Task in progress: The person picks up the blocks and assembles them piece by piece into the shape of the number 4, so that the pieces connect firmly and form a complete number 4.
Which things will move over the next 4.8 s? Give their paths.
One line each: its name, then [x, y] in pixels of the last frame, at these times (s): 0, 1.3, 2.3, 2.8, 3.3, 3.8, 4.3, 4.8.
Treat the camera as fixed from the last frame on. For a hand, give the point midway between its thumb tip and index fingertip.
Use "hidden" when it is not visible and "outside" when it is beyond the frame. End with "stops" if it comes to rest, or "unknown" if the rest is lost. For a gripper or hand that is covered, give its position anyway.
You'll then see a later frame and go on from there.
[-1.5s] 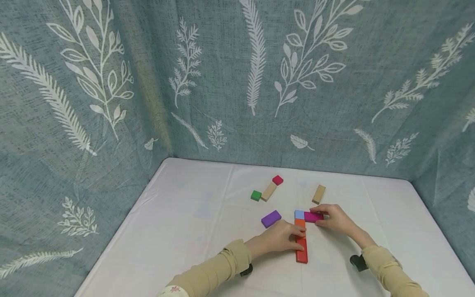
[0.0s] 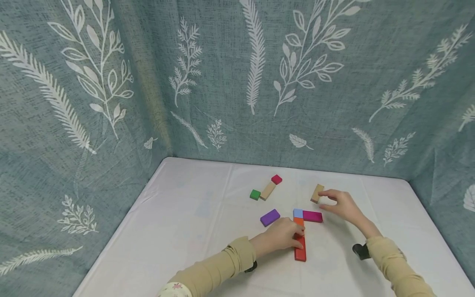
plain wooden rectangular block: [318, 193] [318, 193] [317, 194] [317, 195] [316, 192] [315, 188] [316, 180] [310, 174]
right hand: [307, 198] [313, 185] [308, 195] [308, 195] [307, 192] [307, 187] [307, 180] [301, 174]

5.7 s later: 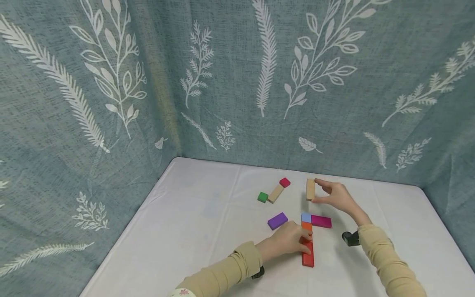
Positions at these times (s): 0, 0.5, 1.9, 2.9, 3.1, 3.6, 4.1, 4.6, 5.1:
plain wooden rectangular block: [310, 189] [309, 194] hidden hidden [306, 204] stops

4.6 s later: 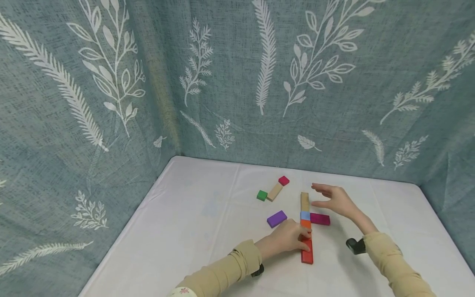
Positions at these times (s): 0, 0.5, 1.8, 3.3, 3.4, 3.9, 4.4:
left hand: [299, 240] [300, 240] [300, 240] [300, 243] [300, 243] [300, 239] [285, 214]
right hand: [300, 193] [301, 196] [298, 220] stops

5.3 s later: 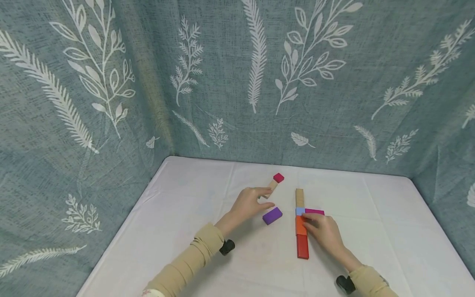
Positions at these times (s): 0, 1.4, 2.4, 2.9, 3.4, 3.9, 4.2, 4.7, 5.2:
purple rectangular block: [272, 215] [272, 216] [273, 217] [275, 212] [280, 204] [283, 200] [285, 203] [285, 209] [285, 210]
left hand: [263, 196] [262, 215] [261, 214] [263, 210] [268, 202] [271, 198] [273, 201] [274, 205] [273, 207]

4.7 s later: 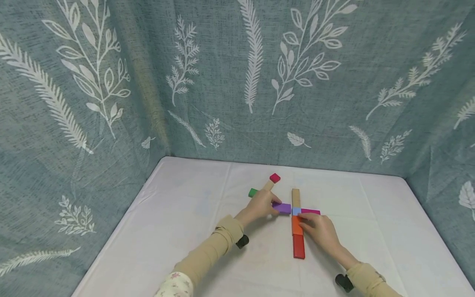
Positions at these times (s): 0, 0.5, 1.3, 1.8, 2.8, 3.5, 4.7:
left hand: [270, 205] [269, 207] [271, 208] [272, 206] [256, 176] [246, 189] [245, 191]

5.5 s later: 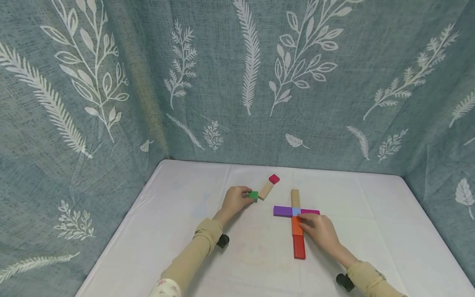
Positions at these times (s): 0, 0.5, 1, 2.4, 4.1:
small green square block: [253, 196] [257, 190] [263, 184] [266, 205] [267, 208]
left hand: [244, 193] [247, 188] [253, 183] [256, 202] [257, 205]

